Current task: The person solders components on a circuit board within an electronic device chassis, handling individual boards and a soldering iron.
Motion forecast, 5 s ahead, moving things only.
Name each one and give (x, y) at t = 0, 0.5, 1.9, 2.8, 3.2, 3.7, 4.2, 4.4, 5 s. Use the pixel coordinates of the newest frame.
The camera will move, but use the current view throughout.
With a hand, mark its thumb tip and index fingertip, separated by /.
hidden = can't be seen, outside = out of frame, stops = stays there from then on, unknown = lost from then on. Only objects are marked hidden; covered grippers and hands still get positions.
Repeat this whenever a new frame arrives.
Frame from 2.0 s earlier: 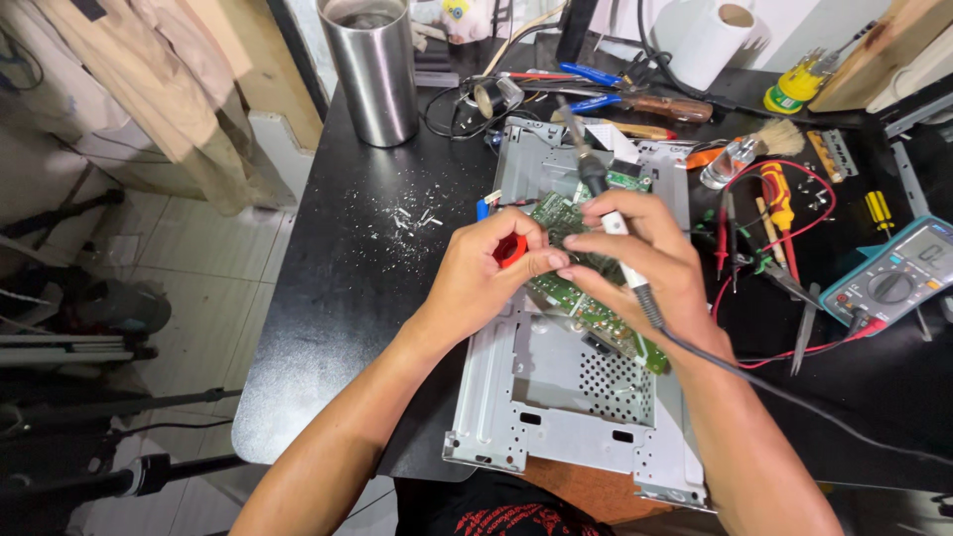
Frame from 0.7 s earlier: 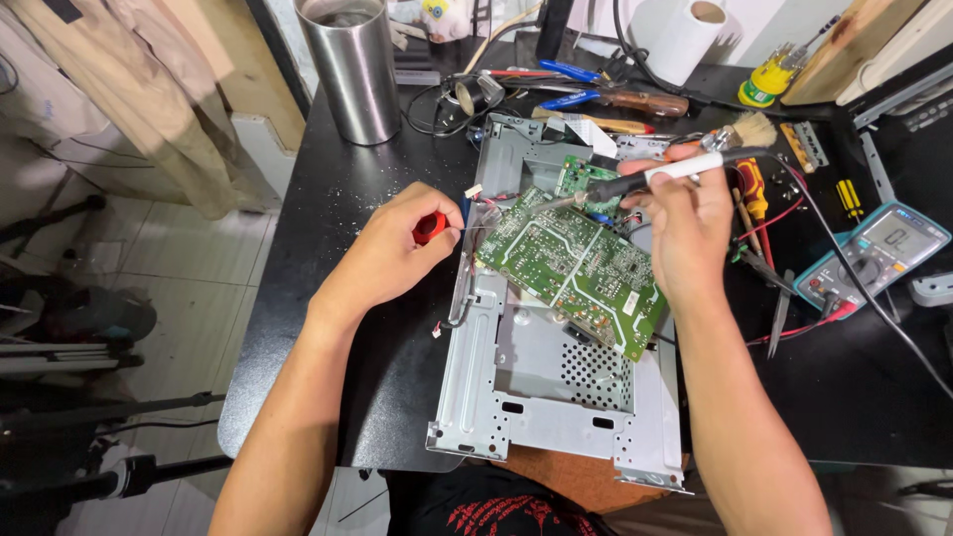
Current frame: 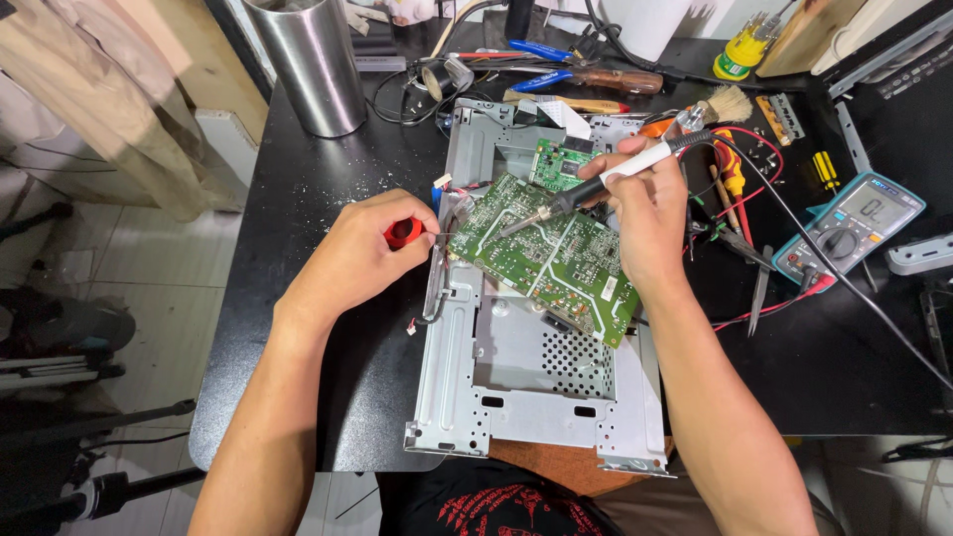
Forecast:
red solder wire spool: (404, 232) (406, 234) (412, 240) (415, 239) (417, 241) stops
left hand: (429, 241)/(433, 227) (432, 243)/(434, 227) (433, 249)/(432, 233) (434, 250)/(436, 233) (437, 251)/(439, 234) stops

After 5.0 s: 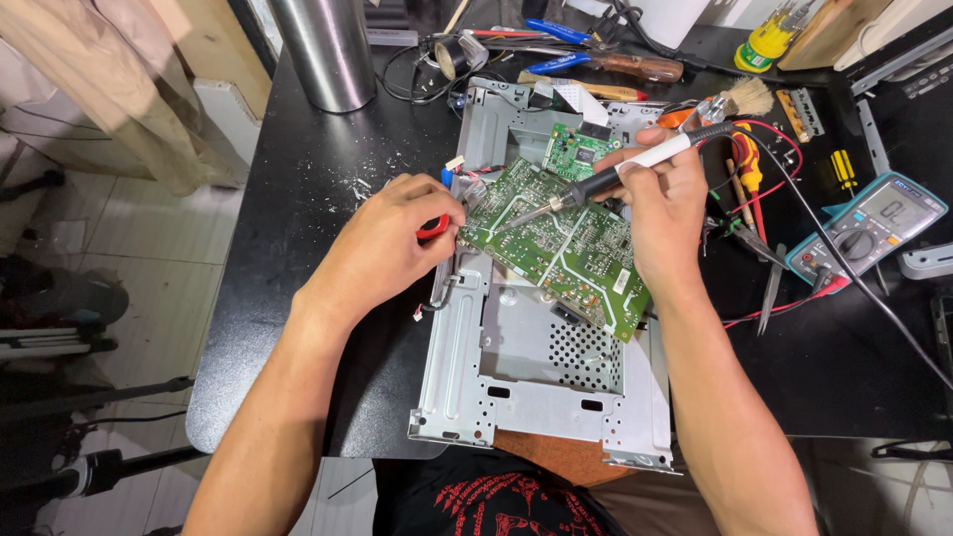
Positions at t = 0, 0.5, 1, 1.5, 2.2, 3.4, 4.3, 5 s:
white and black soldering iron: (619, 171) (616, 170) (617, 171) (617, 171) (619, 169) (634, 163) (646, 154) (652, 144)
red solder wire spool: (432, 228) (437, 229) (440, 233) (444, 239) (440, 237) (423, 187) (461, 176) (424, 160)
left hand: (451, 240)/(455, 221) (451, 242)/(457, 224) (454, 242)/(457, 226) (455, 244)/(458, 230) (455, 243)/(458, 228) (450, 212)/(470, 199) (481, 180)/(492, 160) (469, 158)/(453, 147)
right hand: (631, 168)/(644, 137) (628, 168)/(642, 138) (627, 168)/(643, 139) (627, 168)/(645, 140) (628, 166)/(645, 140) (648, 156)/(664, 135) (655, 148)/(678, 116) (664, 141)/(716, 96)

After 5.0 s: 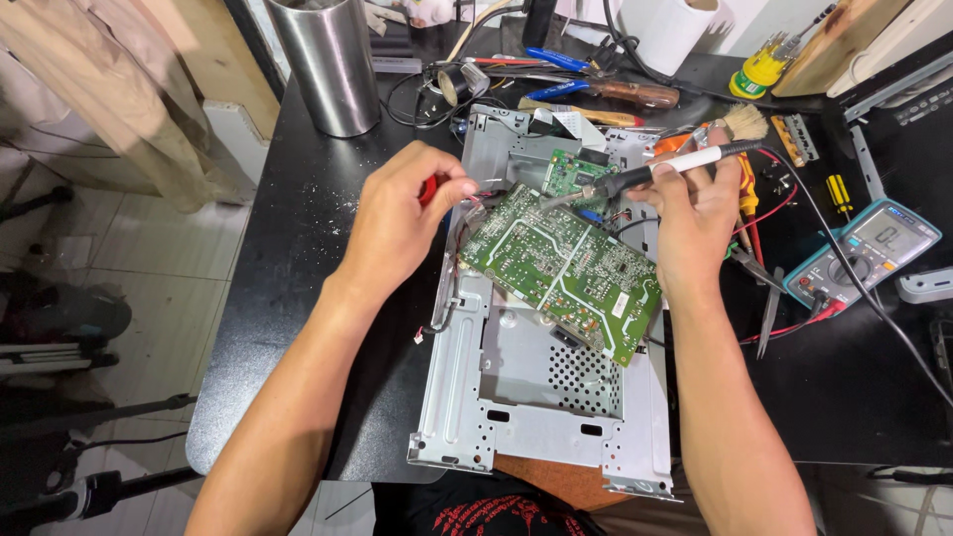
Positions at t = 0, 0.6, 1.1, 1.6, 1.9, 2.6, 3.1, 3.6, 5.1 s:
red solder wire spool: (429, 189) (441, 193) (451, 204) (462, 216) (463, 213) (464, 214) (466, 215) (468, 215) (442, 200)
left hand: (472, 186)/(457, 177) (459, 198)/(454, 180) (484, 211)/(495, 190) (484, 220)/(488, 201) (487, 220)/(488, 202) (487, 221)/(489, 202) (489, 222)/(492, 205) (491, 224)/(493, 206) (468, 201)/(467, 181)

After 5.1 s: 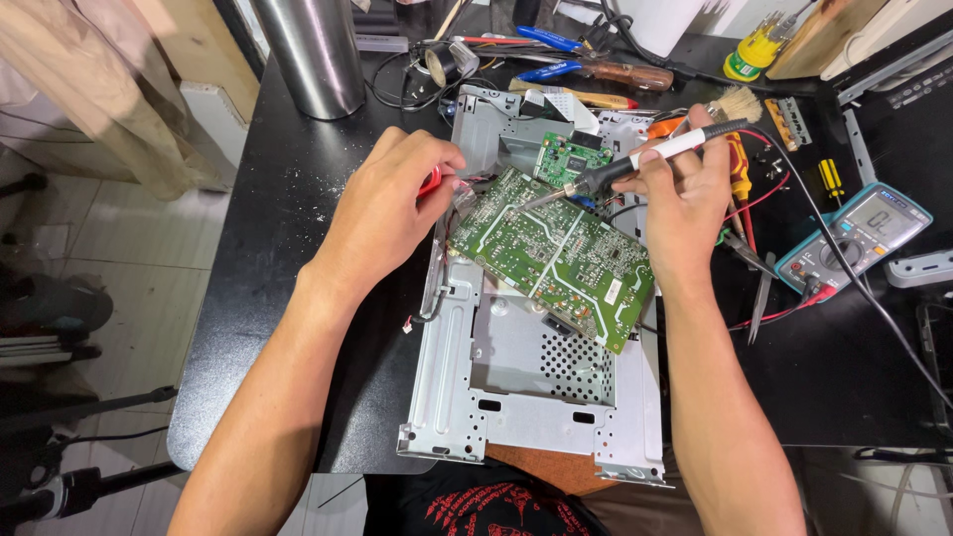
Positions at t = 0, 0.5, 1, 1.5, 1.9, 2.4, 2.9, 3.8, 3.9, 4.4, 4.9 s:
white and black soldering iron: (633, 161) (632, 160) (643, 156) (639, 161) (633, 164) (632, 164) (630, 164) (629, 174) (629, 175) (629, 182) (630, 183)
red solder wire spool: (429, 183) (429, 182) (423, 178) (439, 199) (449, 210) stops
left hand: (456, 185)/(454, 164) (457, 187)/(453, 165) (450, 177)/(449, 162) (458, 209)/(469, 186) (466, 224)/(476, 201) stops
right hand: (650, 153)/(694, 110) (649, 152)/(692, 111) (664, 148)/(713, 104) (656, 154)/(710, 104) (650, 156)/(706, 103) (650, 154)/(705, 102) (648, 154)/(708, 100) (644, 158)/(688, 145) (646, 162)/(689, 146) (642, 164)/(686, 159) (640, 166)/(687, 160)

